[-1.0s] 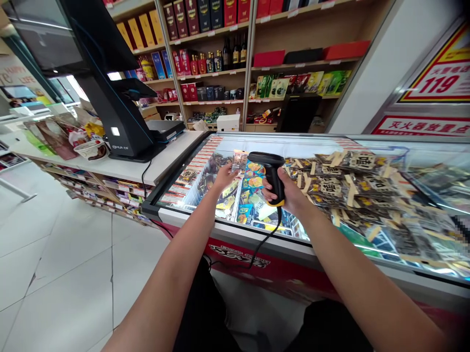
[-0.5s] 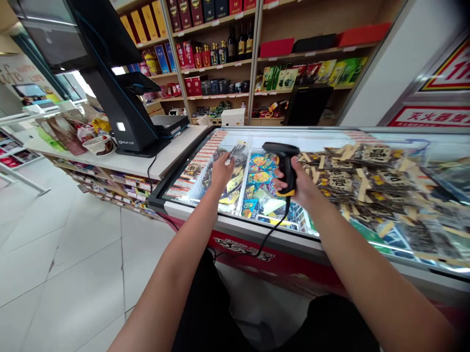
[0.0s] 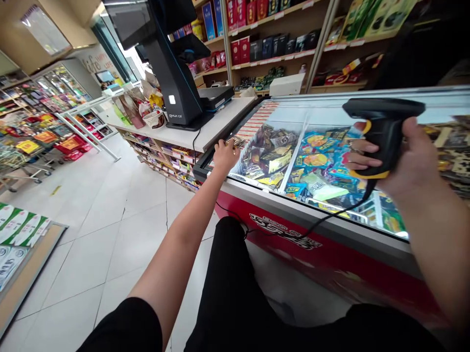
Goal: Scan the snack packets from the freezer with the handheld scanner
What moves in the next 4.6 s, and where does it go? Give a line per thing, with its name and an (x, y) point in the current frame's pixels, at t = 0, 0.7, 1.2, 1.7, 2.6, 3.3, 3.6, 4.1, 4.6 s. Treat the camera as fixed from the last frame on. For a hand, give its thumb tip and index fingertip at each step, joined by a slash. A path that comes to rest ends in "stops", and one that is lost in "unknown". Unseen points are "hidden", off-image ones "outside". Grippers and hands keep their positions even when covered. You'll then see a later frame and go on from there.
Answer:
black and yellow barcode scanner: (383, 132) outside outside outside (412, 136) (409, 138) (426, 134) outside outside
brown and tan snack packet: hidden hidden (453, 153) (303, 120) (315, 123) (315, 122) (287, 126) (249, 132) (242, 139)
left hand: (235, 148)/(233, 140) (382, 161)/(387, 141) (446, 159)/(453, 149) (301, 117)/(300, 123) (320, 131)/(313, 131) (317, 134)/(311, 133) unknown
right hand: (402, 111)/(359, 128) outside unknown

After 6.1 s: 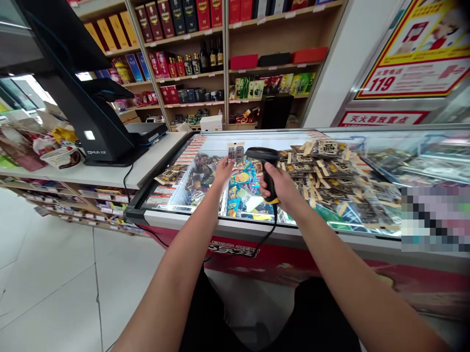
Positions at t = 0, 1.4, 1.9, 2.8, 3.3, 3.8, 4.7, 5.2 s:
black and yellow barcode scanner: (268, 169) (230, 171) (225, 175) (340, 194) (319, 193) (291, 187) (272, 190) (262, 193)
brown and tan snack packet: (236, 154) (178, 165) (180, 173) (183, 188) (183, 188) (183, 188) hidden hidden
brown and tan snack packet: hidden hidden hidden (295, 185) (260, 167) (259, 163) (188, 172) (187, 172)
left hand: (237, 158)/(234, 163) (183, 167)/(187, 158) (186, 179)/(185, 166) (292, 197)/(294, 186) (263, 162)/(263, 168) (260, 164)/(262, 169) (194, 176)/(192, 168) (184, 183)/(183, 172)
right hand: (264, 161)/(265, 171) (220, 161)/(225, 171) (218, 163)/(219, 175) (341, 176)/(326, 189) (315, 182)/(305, 190) (287, 180)/(282, 188) (269, 179)/(265, 190) (260, 184)/(255, 192)

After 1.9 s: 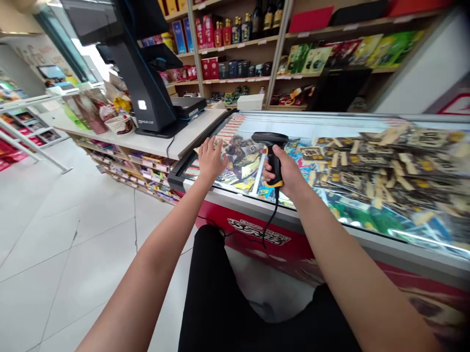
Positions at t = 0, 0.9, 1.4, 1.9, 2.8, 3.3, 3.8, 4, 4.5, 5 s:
black and yellow barcode scanner: (273, 154) (439, 195) (404, 189) (363, 176) (332, 176) (317, 179) (424, 209) (449, 217) (391, 201) (352, 193)
brown and tan snack packet: (220, 148) (222, 163) (222, 163) (222, 163) hidden hidden hidden hidden hidden hidden
brown and tan snack packet: hidden (358, 178) (314, 152) (315, 147) (229, 147) (227, 147) (226, 147) (226, 147) hidden hidden
brown and tan snack packet: hidden hidden hidden hidden hidden hidden hidden (318, 177) (304, 163) (300, 154)
left hand: (223, 156)/(224, 142) (347, 192)/(352, 180) (317, 147)/(315, 155) (313, 149)/(313, 155) (233, 154)/(231, 145) (221, 159)/(221, 149) (318, 188)/(318, 173) (313, 184)/(314, 171) (301, 162)/(300, 157) (295, 159)/(292, 147)
right hand: (269, 139)/(264, 153) (454, 171)/(411, 187) (407, 174)/(378, 184) (365, 165)/(345, 177) (336, 162)/(320, 176) (320, 167)/(305, 177) (435, 189)/(396, 198) (463, 196)/(418, 206) (396, 188)/(367, 195) (347, 181)/(332, 189)

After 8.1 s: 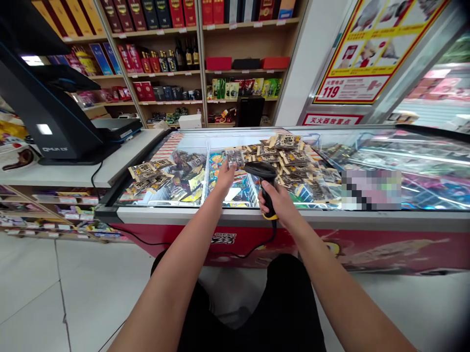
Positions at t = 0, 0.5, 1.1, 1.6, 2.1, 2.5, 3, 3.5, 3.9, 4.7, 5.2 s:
black and yellow barcode scanner: (266, 185) (261, 178) (265, 178) (266, 178) (231, 178) (270, 178) (315, 181) (317, 181) (315, 180) (244, 178) (246, 180)
brown and tan snack packet: (235, 159) (237, 160) (236, 159) (165, 160) hidden hidden hidden hidden hidden hidden hidden
brown and tan snack packet: hidden hidden hidden hidden hidden hidden hidden (278, 144) (242, 152) (216, 156) (219, 156)
left hand: (238, 161)/(236, 156) (241, 169)/(242, 158) (235, 166)/(235, 154) (166, 170)/(169, 157) (172, 178)/(174, 167) (235, 183)/(237, 171) (272, 154)/(276, 140) (275, 144)/(279, 140) (244, 159)/(242, 160) (218, 159)/(217, 157) (217, 160)/(215, 156)
right hand: (260, 179)/(257, 185) (254, 172)/(255, 180) (264, 172)/(257, 177) (261, 170)/(254, 178) (226, 170)/(223, 178) (270, 167)/(263, 176) (317, 175)/(305, 177) (323, 176)/(308, 176) (321, 176)/(309, 175) (236, 170)/(240, 179) (238, 174)/(240, 181)

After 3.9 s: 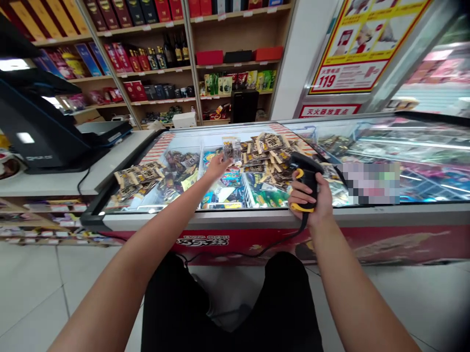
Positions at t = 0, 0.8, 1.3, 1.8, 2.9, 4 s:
black and yellow barcode scanner: (306, 177) (231, 179) (233, 181) (248, 179) (262, 176) (278, 177)
brown and tan snack packet: (231, 151) (206, 156) (210, 155) (206, 153) hidden hidden
left hand: (234, 157)/(232, 159) (208, 159)/(208, 157) (207, 159)/(206, 156) (201, 160)/(201, 148) (221, 172)/(219, 165) (206, 154)/(203, 153)
right hand: (312, 173)/(301, 171) (221, 172)/(228, 180) (224, 175)/(229, 182) (244, 170)/(241, 179) (262, 169)/(257, 175) (277, 168)/(268, 175)

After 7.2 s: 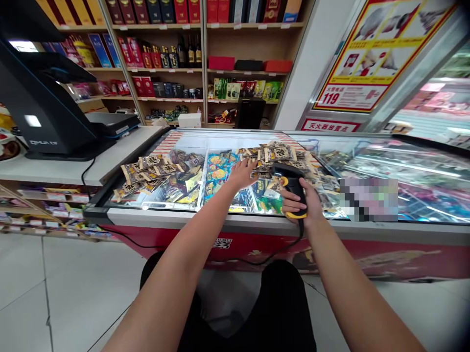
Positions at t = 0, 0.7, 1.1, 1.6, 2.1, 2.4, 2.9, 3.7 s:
black and yellow barcode scanner: (293, 186) (296, 183) (298, 184) (292, 183) (245, 165) (228, 169) (228, 167) (256, 181)
brown and tan snack packet: hidden (262, 162) (266, 156) (203, 146) (207, 152) (208, 152) (209, 153) (167, 146)
left hand: (257, 175)/(256, 161) (259, 169)/(261, 165) (252, 158)/(254, 162) (207, 157)/(206, 157) (210, 164)/(208, 159) (209, 165)/(205, 162) (209, 165)/(208, 161) (168, 152)/(176, 147)
right hand: (295, 178)/(284, 183) (301, 179)/(289, 180) (301, 178)/(290, 181) (291, 175)/(283, 183) (239, 161)/(243, 169) (223, 166)/(223, 173) (221, 164)/(222, 172) (251, 173)/(254, 184)

